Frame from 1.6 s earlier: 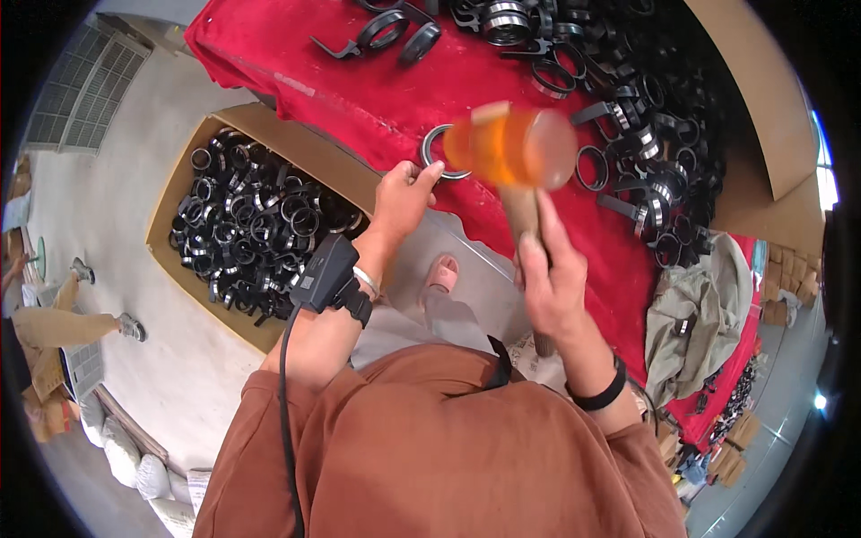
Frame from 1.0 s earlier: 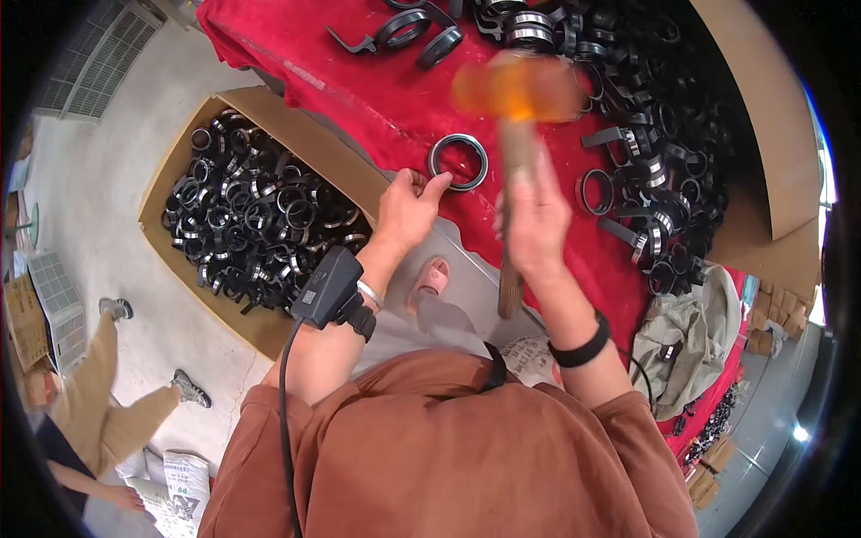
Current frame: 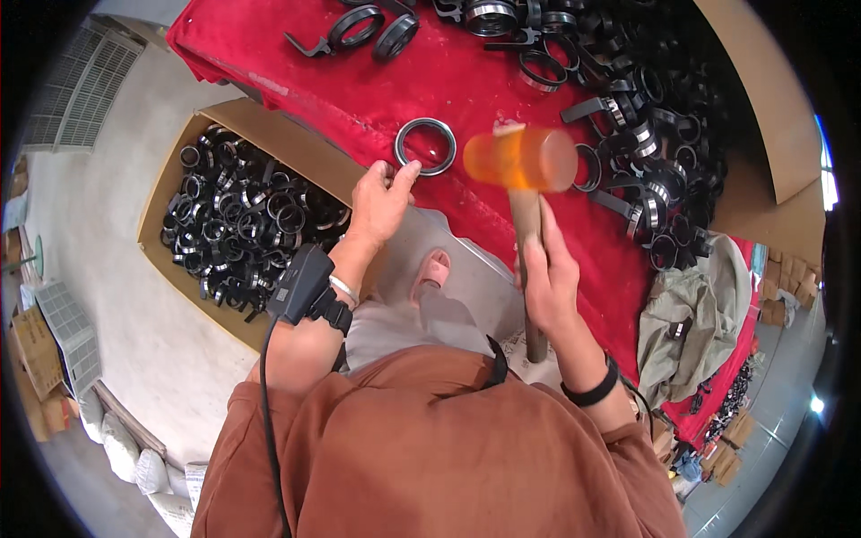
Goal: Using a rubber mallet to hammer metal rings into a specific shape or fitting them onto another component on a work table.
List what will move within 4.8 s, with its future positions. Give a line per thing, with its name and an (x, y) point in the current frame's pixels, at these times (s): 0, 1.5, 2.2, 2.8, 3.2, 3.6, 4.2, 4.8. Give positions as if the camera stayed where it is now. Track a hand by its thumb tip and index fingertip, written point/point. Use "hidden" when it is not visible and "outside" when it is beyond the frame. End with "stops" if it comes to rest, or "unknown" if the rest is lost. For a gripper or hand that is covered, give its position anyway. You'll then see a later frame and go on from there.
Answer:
orange rubber mallet with wooden handle: (522, 182) (436, 119) (533, 129) (563, 259) (569, 267) (568, 223) (526, 196) (501, 230)
black ring clamp with metal insert: (587, 168) (587, 168) (587, 168) (587, 168) (577, 162) (467, 156) (447, 167) (452, 161)
left hand: (415, 162)/(400, 183) (424, 162)/(408, 185) (417, 162)/(406, 181) (512, 164)/(512, 125) (629, 122)/(607, 121) (426, 195)/(422, 192) (429, 184)/(415, 207) (428, 171)/(419, 198)
right hand: (531, 239)/(540, 199) (451, 174)/(455, 141) (542, 183)/(541, 155) (561, 303)/(569, 275) (567, 309)/(574, 283) (567, 272)/(575, 240) (527, 247)/(539, 217) (512, 276)/(522, 237)

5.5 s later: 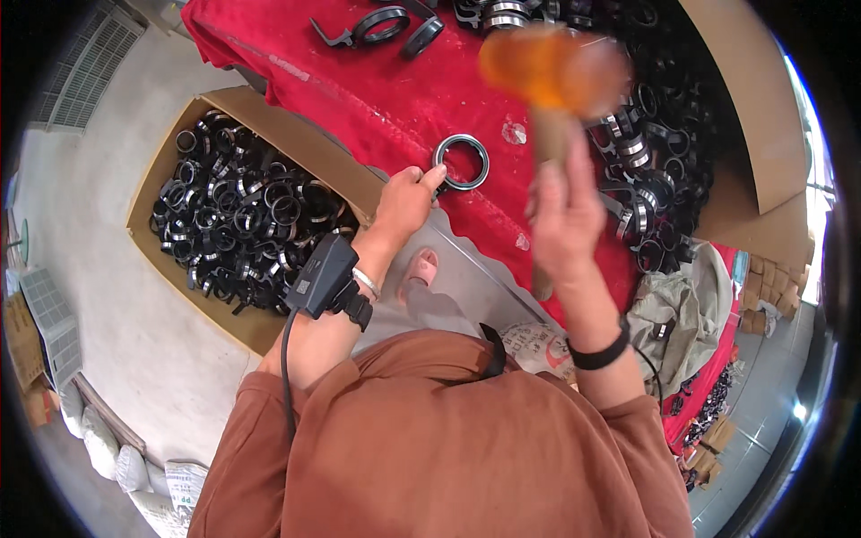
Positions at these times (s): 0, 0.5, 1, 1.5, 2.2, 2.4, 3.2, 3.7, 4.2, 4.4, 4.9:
orange rubber mallet with wooden handle: (552, 101) (525, 136) (519, 154) (518, 166) (558, 234) (509, 223) (480, 128) (512, 123) (547, 175) (557, 204) (543, 236)
black ring clamp with metal insert: (461, 163) (457, 162) (453, 161) (451, 159) (453, 159) (454, 156) (451, 159) (454, 160) (336, 190) hidden hidden
left hand: (440, 167)/(434, 188) (436, 167)/(431, 189) (435, 165)/(430, 188) (433, 164)/(430, 185) (435, 164)/(430, 186) (436, 163)/(431, 186) (433, 162)/(428, 179) (434, 163)/(432, 182) (315, 205)/(324, 213) (295, 180)/(275, 160) (382, 33)/(380, 6)
right hand: (539, 166)/(564, 121) (527, 178)/(548, 141) (519, 191)/(534, 160) (518, 215)/(539, 182) (527, 278)/(549, 239) (511, 279)/(528, 241) (483, 175)/(497, 145) (512, 183)/(525, 148) (549, 224)/(555, 193) (555, 247)/(563, 218) (542, 274)/(546, 250)

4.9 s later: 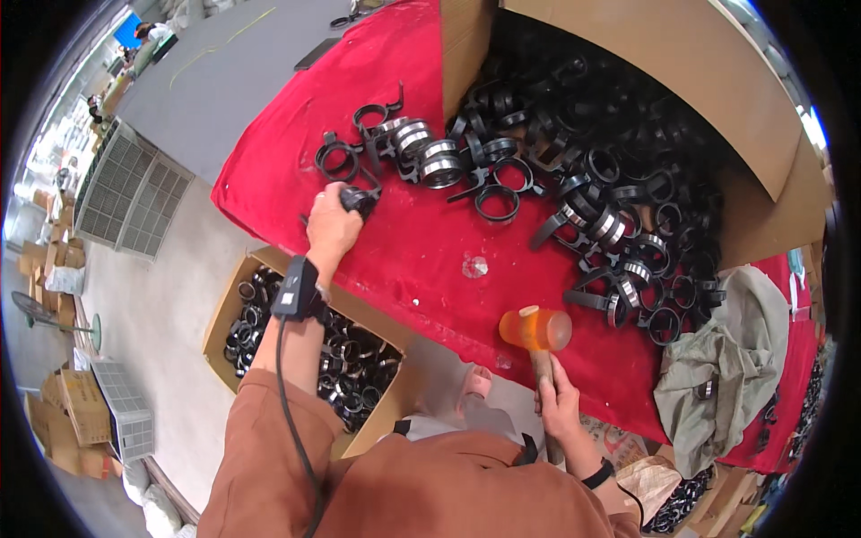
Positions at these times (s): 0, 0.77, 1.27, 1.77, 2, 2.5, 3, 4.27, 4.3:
orange rubber mallet with wooden handle: (538, 344) (523, 337) (524, 315) (524, 316) (523, 315) (531, 326) (548, 334) (445, 313) (444, 315)
black ring clamp with metal insert: hidden hidden hidden hidden hidden hidden (403, 306) (392, 283) (395, 285)
left hand: (350, 210)/(343, 186) (416, 176)/(417, 155) (382, 153)/(383, 129) (393, 124)/(397, 111) (405, 158)/(428, 164) (405, 147)/(421, 145) (387, 312)/(387, 321) (380, 291)/(390, 304) (382, 292)/(393, 305)
right hand: (540, 381)/(547, 356) (525, 375)/(531, 352) (525, 359)/(524, 348) (524, 357)/(525, 349) (524, 356)/(524, 348) (527, 362)/(531, 349) (546, 367)/(541, 368) (454, 360)/(464, 320) (452, 360)/(462, 320)

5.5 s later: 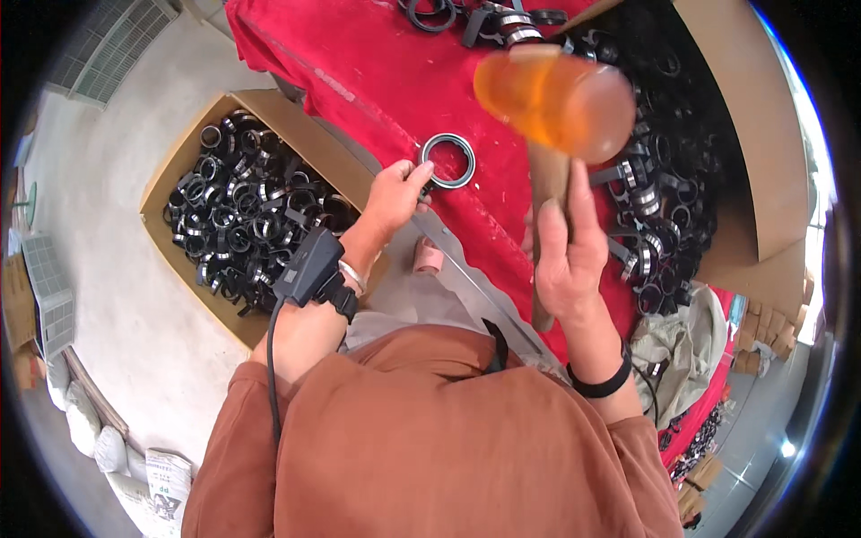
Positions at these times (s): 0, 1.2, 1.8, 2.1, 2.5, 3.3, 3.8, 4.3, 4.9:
orange rubber mallet with wooden handle: (552, 134) (483, 127) (565, 135) (548, 160) (535, 204) (449, 128) (488, 112) (520, 126) (533, 219)
right hand: (541, 218)/(562, 168) (495, 173)/(501, 139) (540, 201)/(560, 163) (545, 220)/(559, 185) (528, 264)/(544, 223) (461, 176)/(471, 142) (499, 164)/(501, 129) (519, 170)/(522, 140) (518, 264)/(530, 221)

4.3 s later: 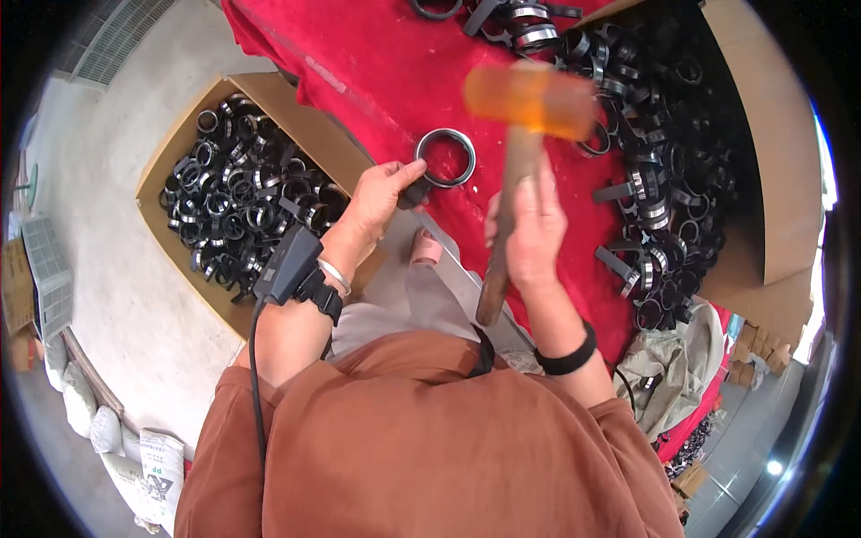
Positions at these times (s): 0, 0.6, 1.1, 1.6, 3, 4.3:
orange rubber mallet with wooden handle: (526, 128) (533, 231) (484, 223) (510, 199) (510, 121) (564, 255)
black ring clamp with metal insert: (445, 157) (446, 156) (448, 153) (444, 149) (414, 137) hidden
left hand: (421, 160)/(422, 180) (424, 160)/(422, 181) (425, 158)/(426, 177) (420, 181)/(411, 169) (389, 172)/(378, 169) (451, 237)/(448, 248)
right hand: (521, 177)/(527, 142) (513, 278)/(529, 232) (493, 276)/(505, 234) (514, 256)/(524, 213) (521, 167)/(520, 138) (539, 291)/(542, 284)

